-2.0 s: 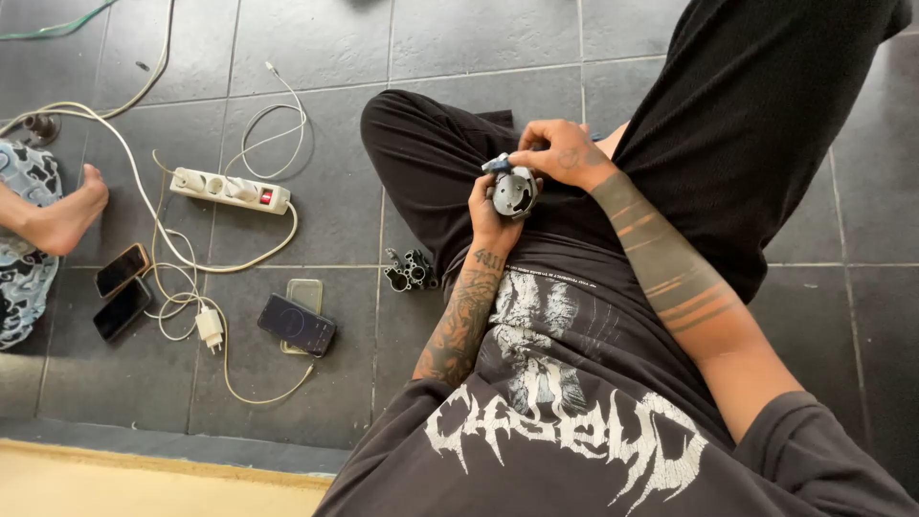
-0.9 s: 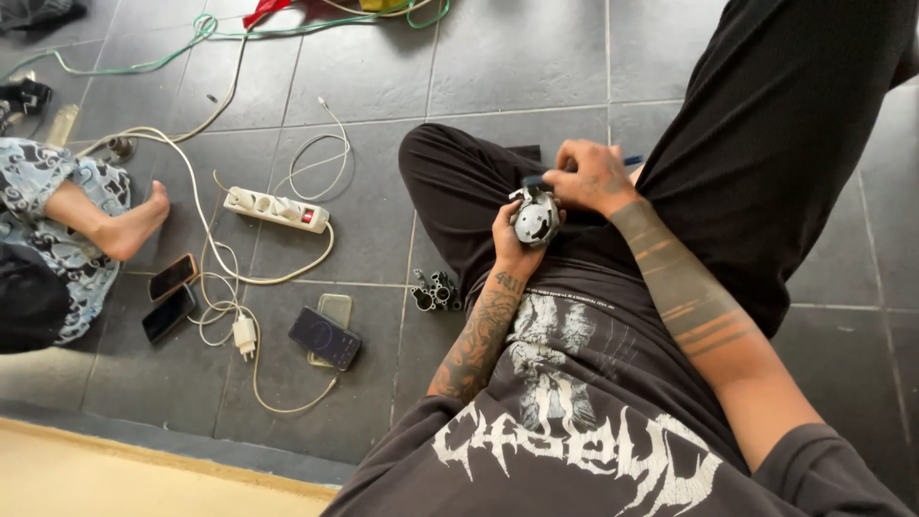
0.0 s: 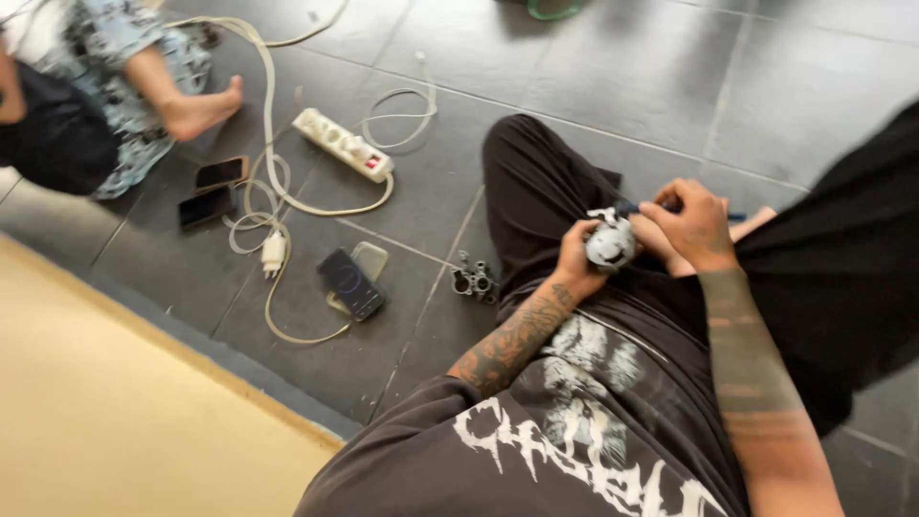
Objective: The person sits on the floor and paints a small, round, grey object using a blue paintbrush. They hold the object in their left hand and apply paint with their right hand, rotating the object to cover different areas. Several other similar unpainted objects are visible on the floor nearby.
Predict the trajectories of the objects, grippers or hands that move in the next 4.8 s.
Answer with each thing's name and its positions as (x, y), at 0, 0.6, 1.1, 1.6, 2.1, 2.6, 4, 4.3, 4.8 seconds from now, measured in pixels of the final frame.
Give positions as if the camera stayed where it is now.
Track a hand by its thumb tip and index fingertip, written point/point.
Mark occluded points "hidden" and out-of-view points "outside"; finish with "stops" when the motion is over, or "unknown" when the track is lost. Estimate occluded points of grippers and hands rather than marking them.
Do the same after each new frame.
blue brush: (684, 211) (670, 224) (675, 220) (677, 219) (683, 224) (667, 221) (666, 219) (673, 217) (673, 215)
left hand: (604, 217)/(617, 219) (606, 221)/(624, 215) (606, 221)/(620, 218) (606, 222)/(622, 218) (602, 226)/(617, 221) (593, 217)/(605, 217) (585, 216)/(602, 208) stops
right hand: (638, 207)/(658, 204) (635, 213)/(652, 221) (641, 212)/(652, 213) (647, 210)/(656, 211) (653, 216)/(667, 218) (627, 206)/(642, 209) (622, 213)/(638, 217) (630, 209)/(648, 214) (632, 210)/(648, 212)

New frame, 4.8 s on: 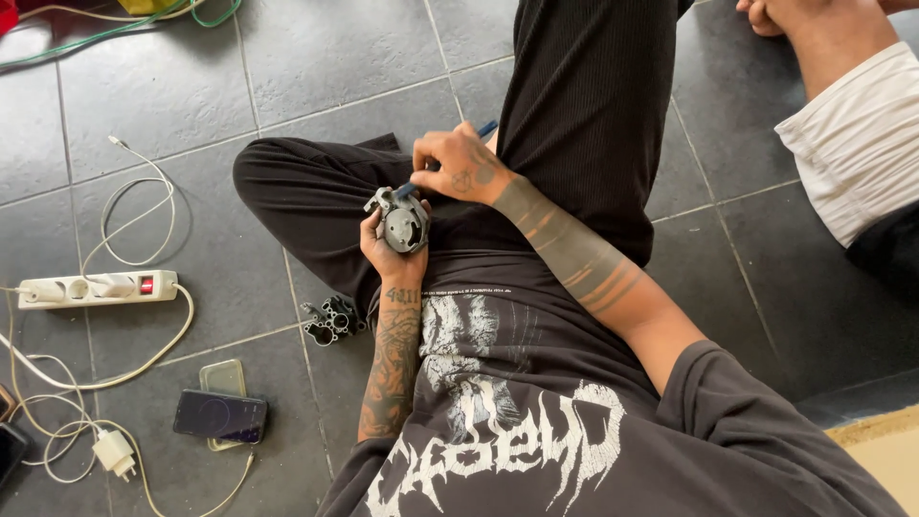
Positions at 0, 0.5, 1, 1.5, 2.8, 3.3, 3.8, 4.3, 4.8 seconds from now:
blue brush: (442, 162) (439, 170) (437, 173) (438, 190) (455, 175) (449, 169) stops
right hand: (407, 181)/(421, 175) (401, 188)/(417, 182) (403, 197)/(416, 192) (405, 208)/(414, 201) (425, 195)/(440, 194) (415, 190)/(428, 190) (414, 183)/(427, 182) stops

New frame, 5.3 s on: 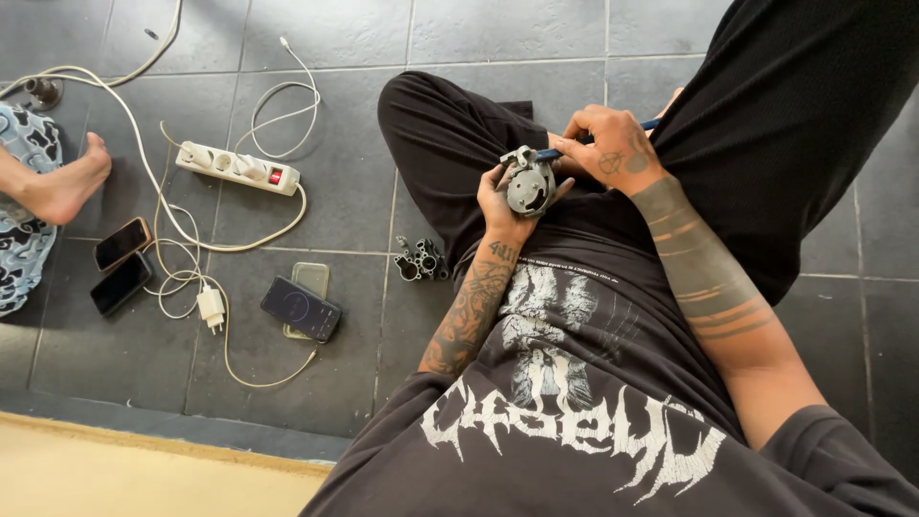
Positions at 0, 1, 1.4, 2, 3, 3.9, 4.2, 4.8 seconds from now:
round grey metal part: (527, 184) (549, 196) (545, 194) (534, 185) (527, 183) (519, 187) (525, 191) (531, 194)
left hand: (501, 165)/(528, 153) (524, 178)/(554, 160) (524, 179)/(547, 158) (518, 187)/(532, 153) (511, 188)/(521, 152) (500, 177)/(525, 159) (508, 177)/(532, 162) (512, 181)/(525, 155)
right hand: (554, 144)/(564, 143) (566, 120)/(576, 126) (566, 123)/(576, 128) (568, 124)/(577, 128) (557, 145)/(563, 145) (551, 151)/(564, 154) (554, 142)/(569, 146) (544, 164)/(554, 158)

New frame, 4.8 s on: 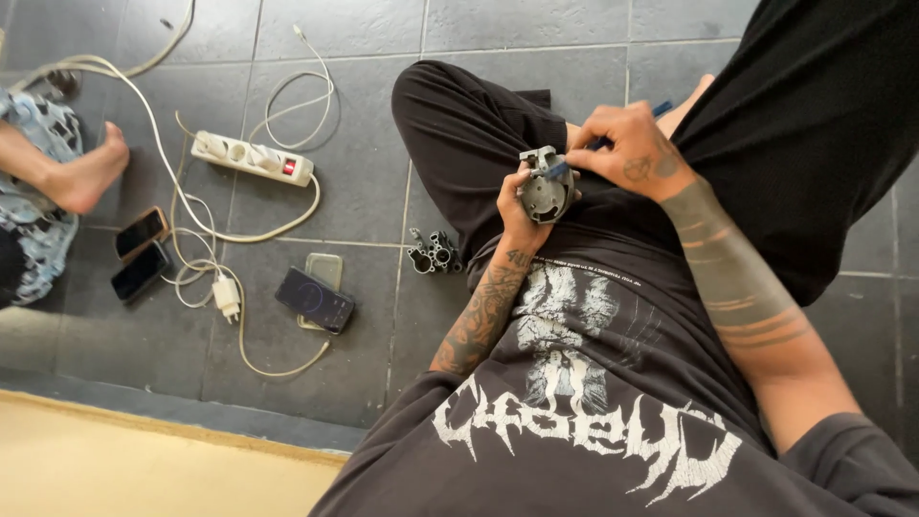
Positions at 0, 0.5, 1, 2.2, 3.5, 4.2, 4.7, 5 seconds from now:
round grey metal part: (547, 187) (498, 200) (375, 208) (393, 223) (396, 224) stops
blue brush: (605, 139) (576, 141) (493, 191) (433, 178) (436, 185) (436, 190) (440, 180) (436, 190)
left hand: (528, 173)/(542, 146) (485, 183)/(512, 166) (357, 190)/(388, 181) (376, 211)/(397, 192) (380, 211)/(399, 191) stops
right hand: (561, 157)/(572, 151) (547, 150)/(558, 147) (474, 207)/(478, 203) (410, 198)/(413, 192) (407, 202)/(412, 194) (405, 215)/(412, 205) (415, 196)/(418, 190) (407, 205)/(413, 201)

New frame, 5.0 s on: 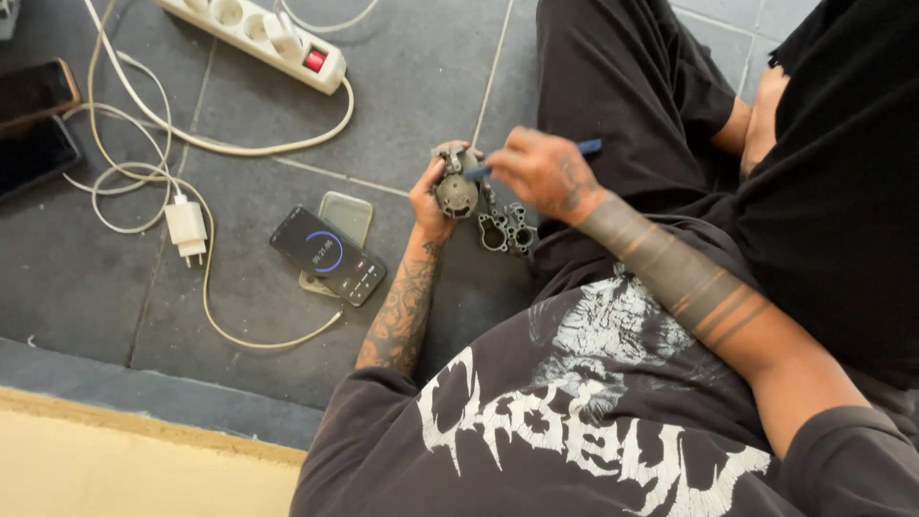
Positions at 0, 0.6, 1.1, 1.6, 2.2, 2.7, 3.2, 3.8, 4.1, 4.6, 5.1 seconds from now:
round grey metal part: (457, 185) (457, 185) (459, 186) (458, 184) (448, 182) (450, 179) (448, 161) (464, 161) stops
blue brush: (531, 161) (534, 155) (525, 150) (521, 122) (518, 160) (520, 162) (516, 155) (522, 154) (520, 162) (529, 153) (531, 148)
left hand: (439, 163)/(463, 143) (441, 167)/(462, 143) (441, 167)/(462, 145) (442, 164)/(461, 142) (429, 162)/(455, 138) (431, 158)/(457, 132) (430, 142)/(456, 127) (443, 142)/(466, 134) (443, 141)/(467, 130) (440, 143)/(469, 130) (446, 151)/(461, 129)
right hand: (488, 170)/(495, 167) (493, 167)/(495, 162) (485, 160)/(484, 154) (485, 143)/(487, 138) (475, 172)/(483, 164) (483, 176)/(479, 166) (478, 171)/(477, 162) (478, 172)/(477, 163) (477, 179)/(475, 170) (486, 171)/(485, 163) (491, 157)/(489, 148)

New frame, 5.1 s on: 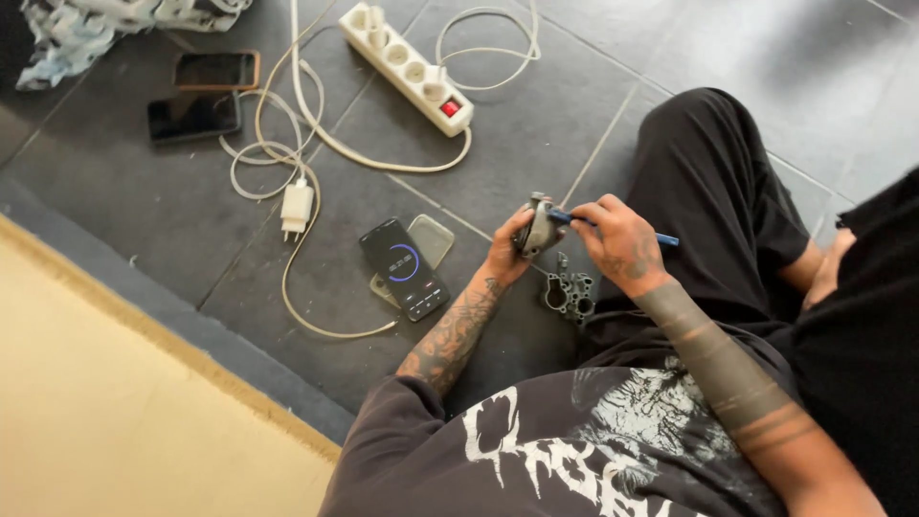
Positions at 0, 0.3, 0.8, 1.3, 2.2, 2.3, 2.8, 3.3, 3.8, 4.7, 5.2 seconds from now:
blue brush: (612, 228) (609, 229) (596, 241) (602, 234) (602, 235) (593, 239) (606, 230) (605, 236) (593, 244) (589, 243) (599, 232)
left hand: (531, 210)/(548, 197) (524, 209)/(541, 197) (516, 208)/(536, 208) (516, 206)/(532, 210) (514, 205)/(530, 208) (515, 206)/(530, 207) (517, 203)/(533, 206) (518, 207)/(543, 212) (514, 211)/(538, 212) (512, 208)/(536, 208) (507, 204)/(538, 206)
right hand: (573, 226)/(574, 218) (571, 226)/(573, 220) (554, 240)/(555, 233) (561, 232)/(563, 229) (561, 230)/(562, 226) (552, 237)/(555, 235) (565, 225)/(567, 221) (566, 228)/(566, 225) (552, 242)/(556, 238) (542, 247)/(552, 250) (559, 233)/(566, 236)

